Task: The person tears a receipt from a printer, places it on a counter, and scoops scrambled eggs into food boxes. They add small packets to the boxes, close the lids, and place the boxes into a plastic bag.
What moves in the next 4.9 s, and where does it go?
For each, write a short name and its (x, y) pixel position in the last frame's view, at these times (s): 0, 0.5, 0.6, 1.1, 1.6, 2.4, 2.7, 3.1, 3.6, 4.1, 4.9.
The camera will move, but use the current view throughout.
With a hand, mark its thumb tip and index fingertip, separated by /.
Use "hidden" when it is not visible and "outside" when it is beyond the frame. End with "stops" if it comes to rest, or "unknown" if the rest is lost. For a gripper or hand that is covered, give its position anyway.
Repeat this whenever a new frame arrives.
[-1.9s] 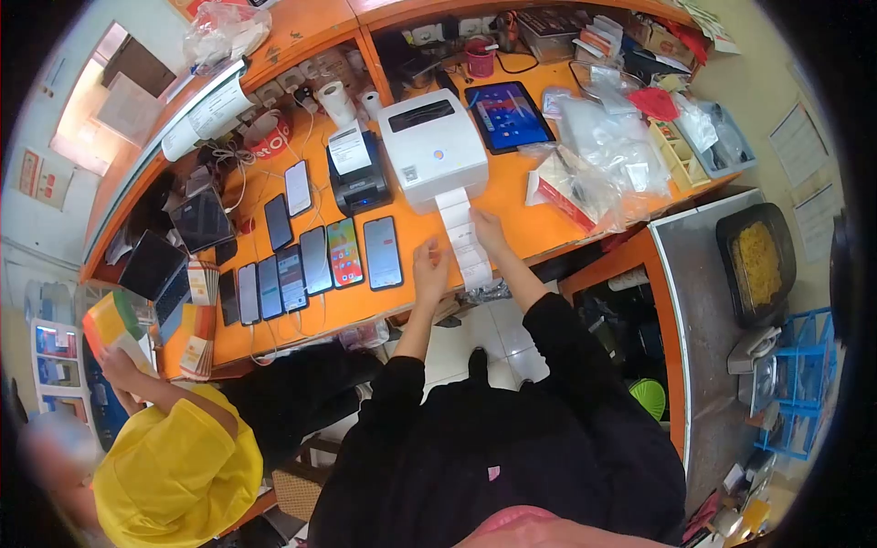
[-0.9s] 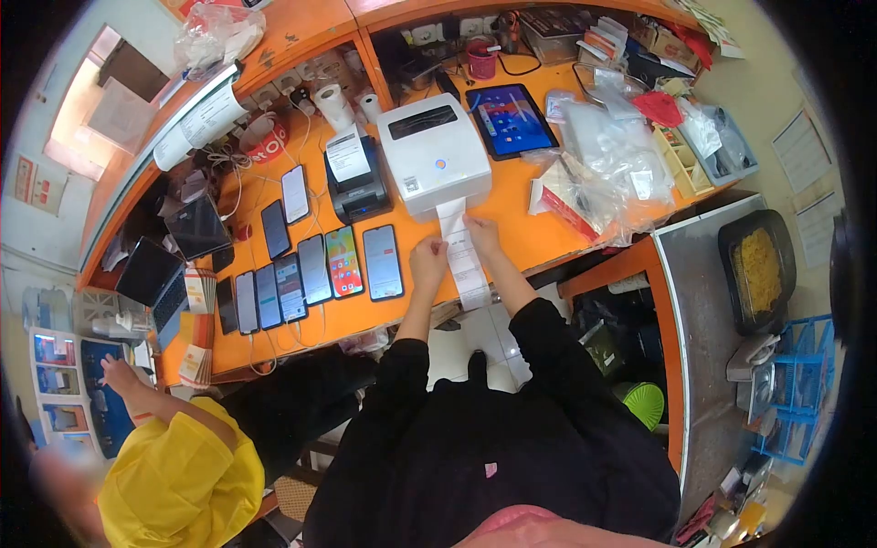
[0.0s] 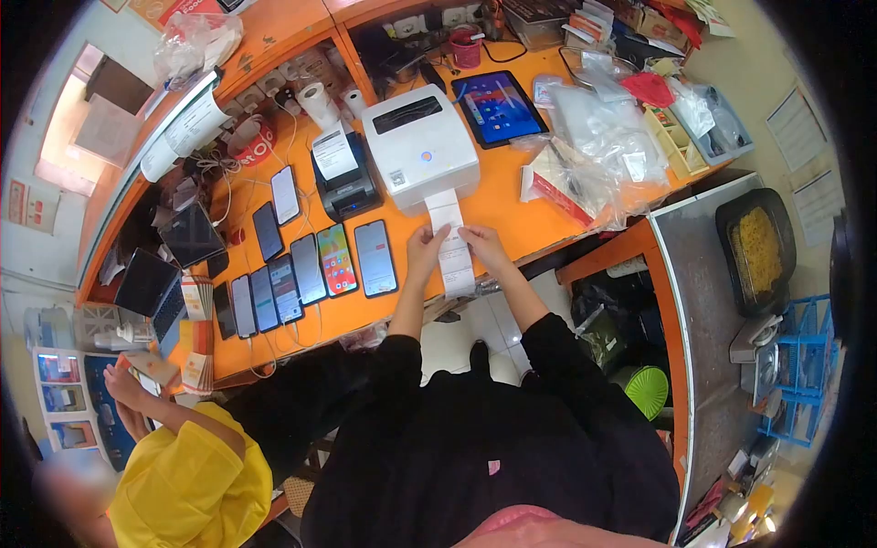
long white label strip: (452, 249) (458, 257) (459, 257) (458, 253) (456, 248) (448, 270) (570, 308) (679, 377) (707, 375) stops
left hand: (448, 229)/(446, 227) (461, 217)/(459, 213) (461, 216)/(459, 212) (459, 215)/(459, 212) (458, 216)/(457, 213) (448, 215)/(451, 225) (502, 249)/(501, 243) (656, 390)/(680, 347) (715, 363)/(723, 358) (719, 368)/(728, 359) (723, 361)/(737, 342)
right hand: (461, 230)/(453, 233) (462, 224)/(466, 228) (461, 224)/(466, 226) (451, 235)/(457, 233) (452, 232)/(459, 233) (442, 247)/(444, 247) (584, 288)/(574, 289) (718, 368)/(711, 356) (734, 356)/(732, 363) (740, 350)/(743, 366) (743, 337)/(746, 350)

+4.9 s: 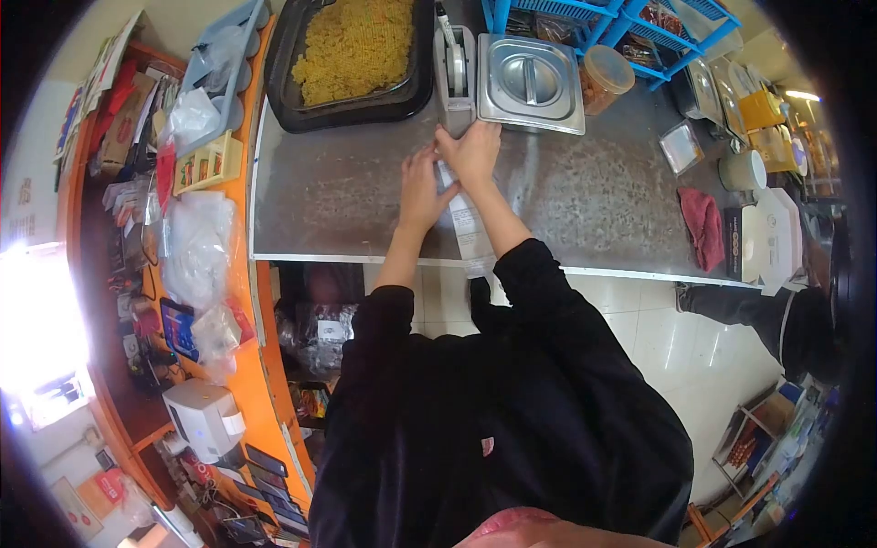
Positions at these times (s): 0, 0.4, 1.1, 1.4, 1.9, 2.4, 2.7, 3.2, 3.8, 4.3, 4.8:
long white label strip: (465, 219) (457, 226) (456, 199) (451, 180) stops
white receipt with QR code: (204, 453) (204, 453) (204, 453) (204, 453) (204, 453) (214, 466) (225, 462) (245, 474) (286, 415) (288, 411) (273, 409)
left hand: (459, 184)/(439, 152) (454, 189)/(441, 164) (432, 197)/(394, 175) (366, 358)/(351, 352) (206, 464)/(210, 470) (220, 479)/(211, 478) (228, 462)/(215, 471) (225, 461)/(215, 467) (250, 432)/(248, 427) (264, 424)/(251, 428) (269, 424)/(253, 424)
right hand: (439, 132)/(472, 121) (438, 125)/(472, 120) (438, 167)/(461, 131) (395, 277)/(396, 273) (266, 466)/(260, 464) (203, 474)/(194, 470) (216, 472)/(214, 475) (230, 486)/(229, 488) (287, 437)/(285, 430) (293, 420)/(295, 417) (301, 426)/(305, 428)

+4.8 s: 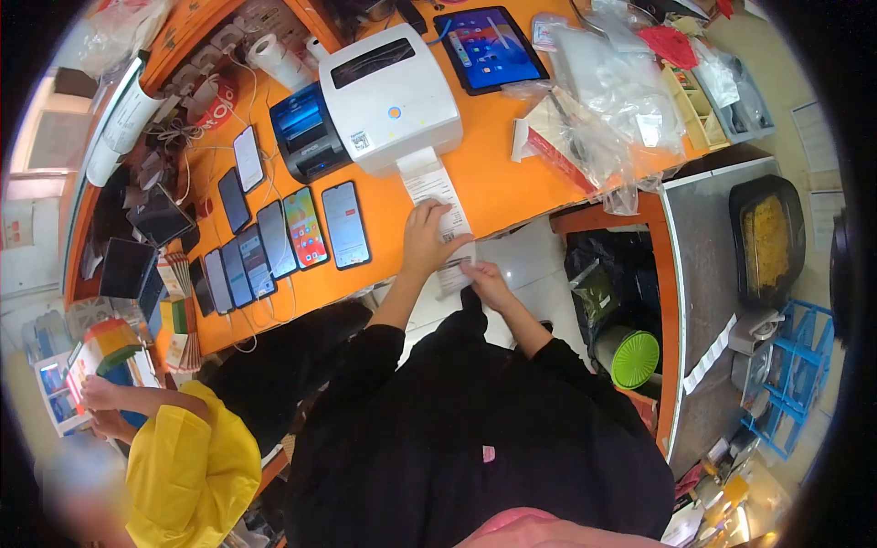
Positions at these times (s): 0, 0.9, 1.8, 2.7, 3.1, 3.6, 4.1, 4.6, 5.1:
white receipt with QR code: (438, 212) (445, 203) hidden (704, 352) (714, 410) (707, 375) stops
short white receipt copy: (456, 274) (162, 140) hidden hidden hidden hidden hidden hidden hidden
left hand: (467, 237)/(448, 208) (456, 249)/(428, 207) unknown
right hand: (458, 271)/(451, 274) (164, 134)/(146, 103) unknown

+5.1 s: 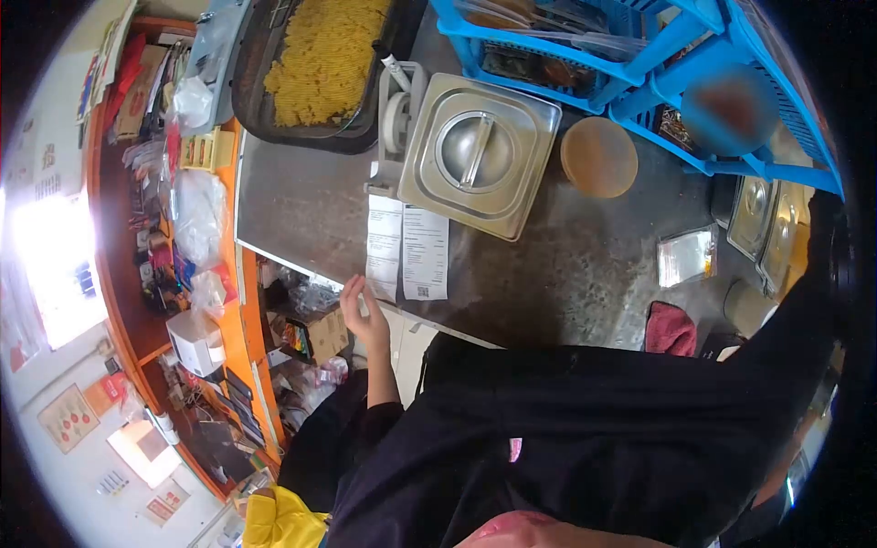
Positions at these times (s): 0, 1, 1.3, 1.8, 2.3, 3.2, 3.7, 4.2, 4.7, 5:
small packet of green garnish: hidden (781, 343) (664, 407) (728, 387) (730, 385) hidden hidden hidden (719, 374) (719, 374)
small packet of green garnish: hidden hidden (632, 372) (695, 362) (771, 426) hidden hidden hidden hidden hidden
packet of dark red sauce: hidden hidden hidden hidden hidden hidden (736, 11) hidden (776, 432) (749, 401)
left hand: (367, 288)/(363, 278) (508, 335)/(521, 302) (626, 416)/(649, 383) (691, 386)/(700, 372) (731, 390)/(742, 376) unknown
right hand: (796, 327)/(796, 323) (814, 330)/(812, 303) (660, 412)/(655, 396) (723, 395)/(732, 392) (769, 439)/(772, 436) unknown

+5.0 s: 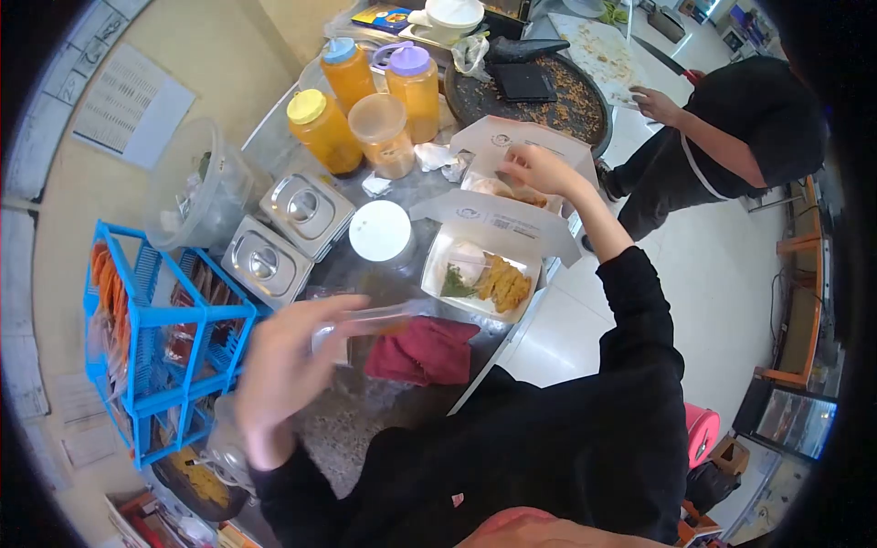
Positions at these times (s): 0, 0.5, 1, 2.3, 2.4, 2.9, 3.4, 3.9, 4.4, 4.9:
small packet of green garnish: (458, 281) (458, 281) (474, 315) (341, 445) (341, 442) (334, 446) (334, 446) hidden hidden hidden
small packet of green garnish: hidden (513, 174) (517, 179) (514, 225) (514, 225) (489, 255) (380, 433) (355, 432) (350, 418) hidden
packet of dark red sauce: (528, 193) (528, 201) (529, 211) (539, 264) (539, 264) (524, 286) (424, 431) (389, 432) (377, 423) hidden
packet of orange-brown sauce: (377, 322) (469, 284) (478, 312) (353, 421) (348, 413) (340, 428) hidden hidden hidden hidden
food box with rice and yellow fried chicken: (482, 274) (482, 274) (488, 290) (331, 412) (327, 413) (311, 423) stops
food box with rice and brown chicken: (515, 185) (512, 190) (509, 196) (522, 260) (520, 261) (505, 286) (404, 462) (376, 463) (368, 454) (320, 510)
left hand: (342, 326)/(349, 300) (459, 268)/(451, 250) (437, 294)/(417, 279) (326, 460)/(325, 453) (327, 460)/(323, 455) (463, 321)/(439, 305) (396, 489)/(390, 486) (375, 486)/(369, 481) (376, 472)/(367, 463) (227, 529)/(230, 520)
right hand: (509, 165)/(516, 170) (569, 221)/(570, 224) (551, 229)/(554, 215) (567, 244)/(562, 231) (561, 247)/(561, 233) (557, 248)/(550, 243) (435, 385)/(427, 375) (373, 393)/(381, 385) (376, 399)/(385, 389) (275, 545)/(272, 529)

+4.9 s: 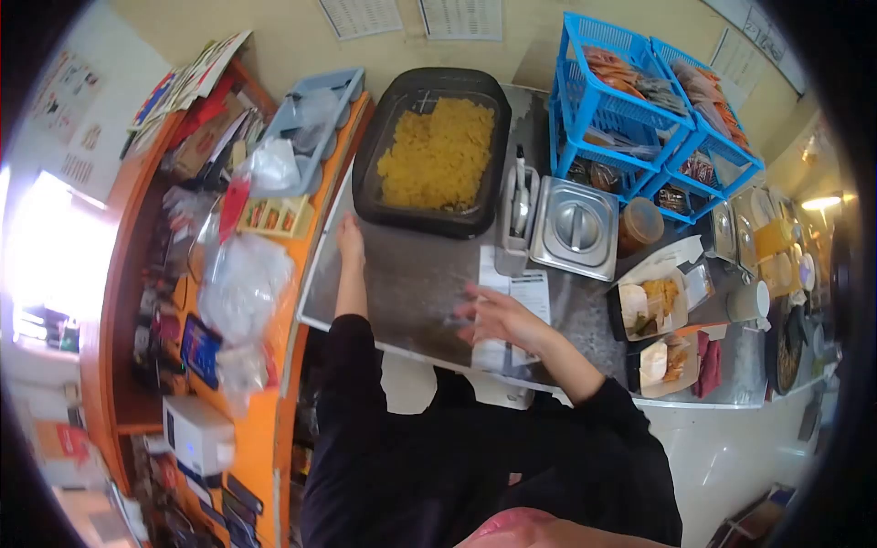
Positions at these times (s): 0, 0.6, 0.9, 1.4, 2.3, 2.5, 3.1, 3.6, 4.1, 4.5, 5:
square steel pan lid: (575, 227) (576, 226) (594, 260) (436, 289) (430, 275) stops
black serving spoon: hidden hidden hidden (583, 220) (563, 227) (555, 237) (564, 245) (571, 240) (558, 220) (563, 231) (590, 233)
left hand: (348, 210)/(357, 213) (349, 187)/(354, 190) (404, 202)/(402, 188) (405, 270)/(414, 275) (542, 266)/(551, 269) (541, 259)/(550, 264) (542, 259)/(553, 270) (530, 264)/(532, 271) (532, 254)/(541, 265) (534, 257)/(540, 267) (560, 290)/(563, 304)
right hand: (481, 307)/(478, 291) (559, 214)/(570, 208) (585, 248)/(593, 230) (558, 245)/(565, 246) (573, 249)/(574, 246) (568, 257)/(569, 256) (571, 243)/(569, 251) (590, 244)/(582, 245) (568, 242)/(563, 234) (572, 233)/(566, 235) (602, 240)/(596, 237)

